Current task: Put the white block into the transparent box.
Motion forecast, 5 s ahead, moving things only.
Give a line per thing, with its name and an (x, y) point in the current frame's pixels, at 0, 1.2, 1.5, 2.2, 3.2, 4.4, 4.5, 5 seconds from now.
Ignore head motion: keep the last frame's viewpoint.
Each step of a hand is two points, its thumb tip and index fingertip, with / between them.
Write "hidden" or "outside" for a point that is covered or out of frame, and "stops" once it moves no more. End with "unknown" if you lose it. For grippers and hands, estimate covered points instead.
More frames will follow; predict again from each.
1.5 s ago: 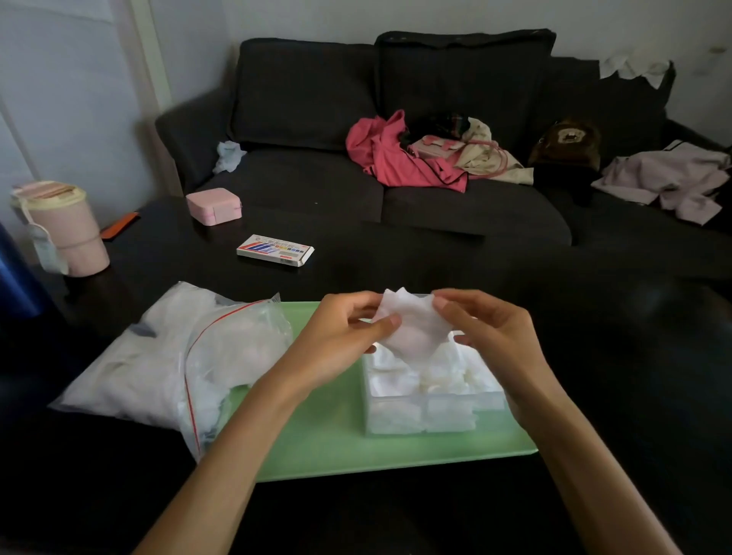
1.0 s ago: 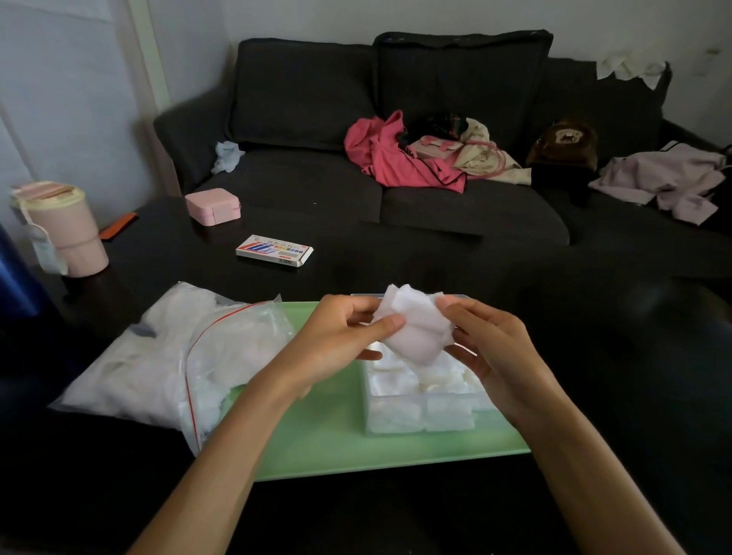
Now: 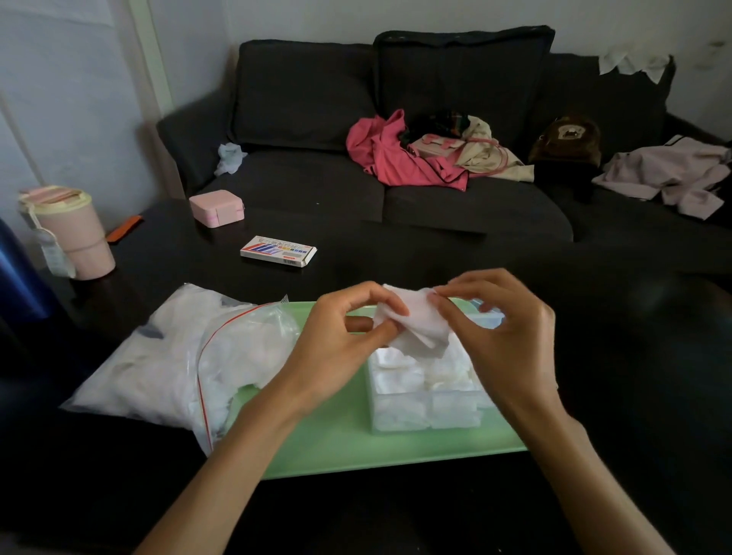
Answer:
stack of white cotton pads: (413, 319) (377, 301) (392, 314) (422, 323) (498, 329) (402, 378) stops
left hand: (407, 321)/(413, 314) (369, 292)/(364, 278) (380, 303)/(384, 284) (409, 306)/(418, 297) (424, 375)/(437, 359) (402, 365)/(398, 349) (401, 362)/(393, 348) (386, 358)/(393, 352)
right hand: (431, 299)/(433, 292) (525, 253)/(528, 257) (405, 307)/(401, 302) (423, 314)/(425, 292) (501, 321)/(490, 305) (407, 377)/(410, 370) (404, 374)/(410, 370) (409, 388)/(394, 372)

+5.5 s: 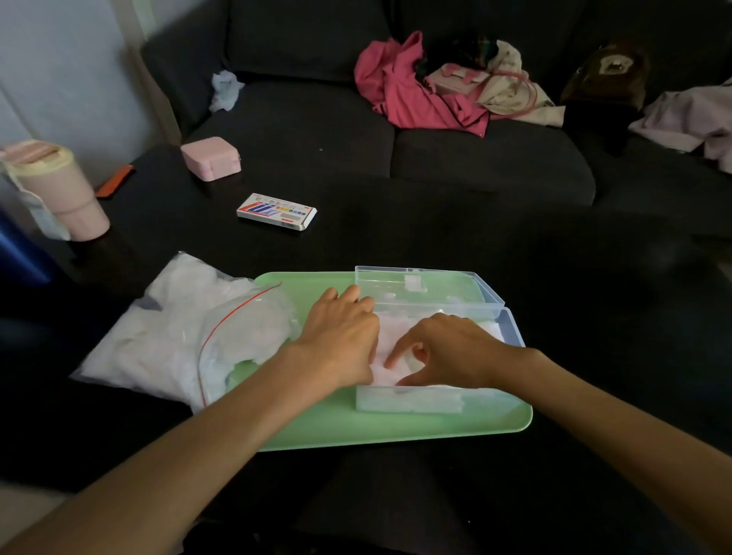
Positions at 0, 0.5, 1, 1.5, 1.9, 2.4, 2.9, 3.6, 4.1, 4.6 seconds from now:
clear zip bag of white cotton pads: (186, 334) (214, 340) (223, 330) (215, 336) (210, 332) (206, 325) (192, 329) (182, 336) (185, 334) (170, 333)
stack of white cotton pads: hidden hidden hidden hidden hidden hidden hidden (207, 307) (194, 284) (327, 308)
left hand: (383, 357)/(382, 343) (223, 319)/(188, 300) (174, 294)/(180, 307) (155, 317)/(130, 314) (145, 310)/(136, 290) (177, 320)/(165, 291) (154, 370)/(151, 341) (158, 382)/(153, 334) (156, 348)/(155, 311) (313, 302)/(316, 289)
right hand: (390, 383)/(383, 363) (326, 321)/(314, 320) (317, 316)/(291, 318) (258, 320)/(246, 301) (262, 340)/(236, 309) (228, 340)/(229, 300) (200, 345)/(203, 341) (190, 393)/(190, 368) (182, 298)/(200, 293) (337, 353)/(350, 290)

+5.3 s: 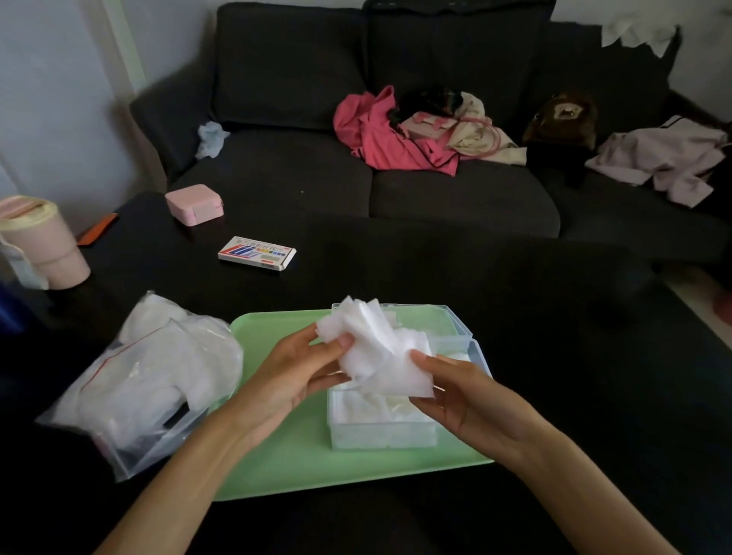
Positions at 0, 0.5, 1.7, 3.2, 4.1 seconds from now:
stack of white cotton pads: (364, 338) (306, 341) (343, 356) (411, 397) (399, 401)
white cotton pad: (406, 368) (419, 386) (408, 398) hidden hidden
left hand: (350, 339)/(362, 323) (300, 339)/(302, 328) (338, 351)/(342, 343) (399, 379)/(397, 377) (396, 411)/(398, 390)
right hand: (414, 357)/(398, 357) (428, 386)/(418, 378) (415, 426)/(400, 418) (419, 392)/(426, 401) (411, 415)/(401, 401)

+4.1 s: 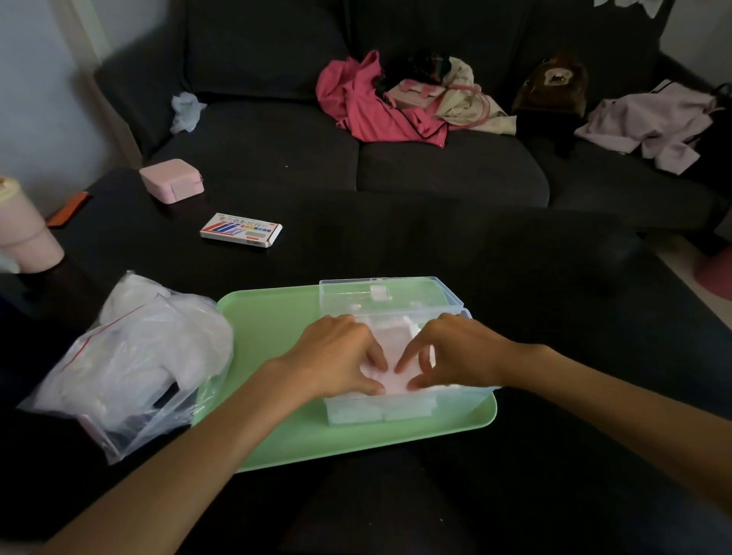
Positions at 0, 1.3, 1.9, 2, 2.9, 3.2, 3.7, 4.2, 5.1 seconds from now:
clear zip bag of white cotton pads: (135, 362) (135, 362) (135, 362) (135, 362) (125, 371) (126, 371) (109, 376) (121, 373) (145, 383)
stack of white cotton pads: (392, 372) (411, 370) (405, 369) stops
left hand: (390, 381)/(391, 361) (414, 381)/(397, 356) (128, 356)/(97, 318) (125, 365)/(52, 323) (63, 365)/(63, 353) (117, 385)/(74, 359) (81, 385)/(83, 365) (105, 380)/(44, 337) (152, 311)/(159, 305)
right hand: (404, 385)/(395, 372) (398, 339)/(387, 327) (238, 350)/(231, 335) (194, 351)/(216, 327) (248, 349)/(232, 341) (165, 401)/(172, 341) (163, 376)/(159, 372) (150, 364)/(154, 359) (195, 327)/(191, 336)

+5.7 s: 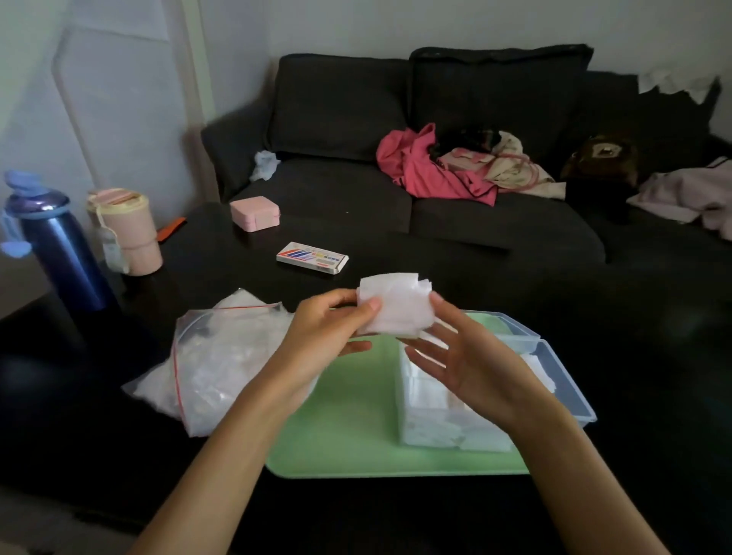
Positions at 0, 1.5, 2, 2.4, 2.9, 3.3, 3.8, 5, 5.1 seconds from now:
stack of white cotton pads: (395, 303) (465, 307) (477, 336) (494, 371) (488, 390) stops
left hand: (378, 299)/(381, 297) (453, 302)/(447, 295) (477, 326)/(459, 309) (431, 375)/(438, 341) (478, 377)/(484, 365) (484, 411)/(476, 386) (483, 402)/(477, 387) (189, 355)/(192, 370) (190, 352)/(182, 361)
right hand: (425, 298)/(402, 308) (498, 322)/(487, 324) (484, 322)/(468, 324) (498, 359)/(494, 354) (485, 397)/(511, 375) (496, 418)/(479, 388) (488, 413)/(476, 395) (281, 367)/(262, 357) (268, 378)/(251, 358)

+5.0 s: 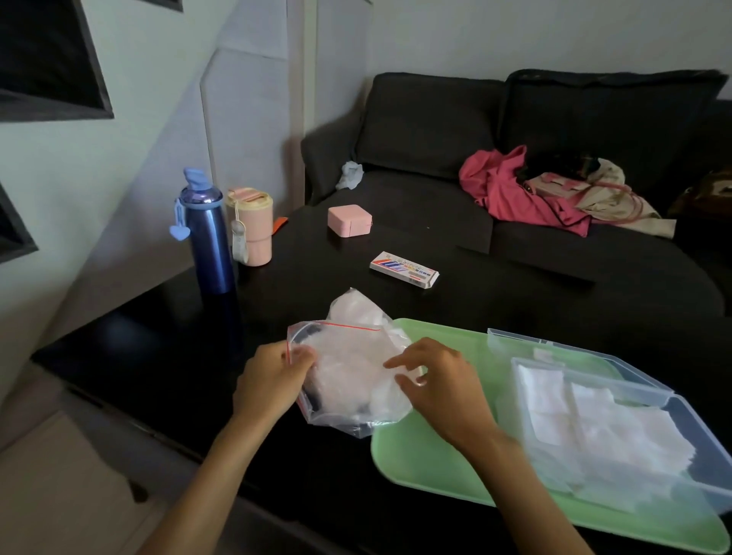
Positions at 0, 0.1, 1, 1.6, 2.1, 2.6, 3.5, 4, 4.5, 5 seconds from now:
clear zip bag of white cotton pads: (349, 366) (350, 365) (342, 364) (342, 364) (342, 364) (342, 364) (367, 340) (394, 364) (384, 374) (406, 363)
stack of white cotton pads: hidden hidden (518, 345) (608, 398) (603, 405) (609, 402) hidden hidden hidden hidden
left hand: (315, 347)/(314, 361) (317, 344)/(305, 351) (494, 334)/(502, 333) (581, 388)/(567, 382) (602, 406)/(588, 381) (532, 331)/(533, 304) (310, 286)/(317, 300) (355, 304)/(336, 330) (350, 306)/(293, 304) (363, 297)/(362, 296)
right hand: (396, 373)/(380, 361) (381, 381)/(366, 359) (507, 361)/(512, 332) (611, 412)/(626, 405) (603, 421)/(589, 394) (606, 367)/(603, 358) (490, 391)/(460, 359) (496, 378)/(475, 374) (502, 365)/(485, 362) (496, 362)/(482, 365)

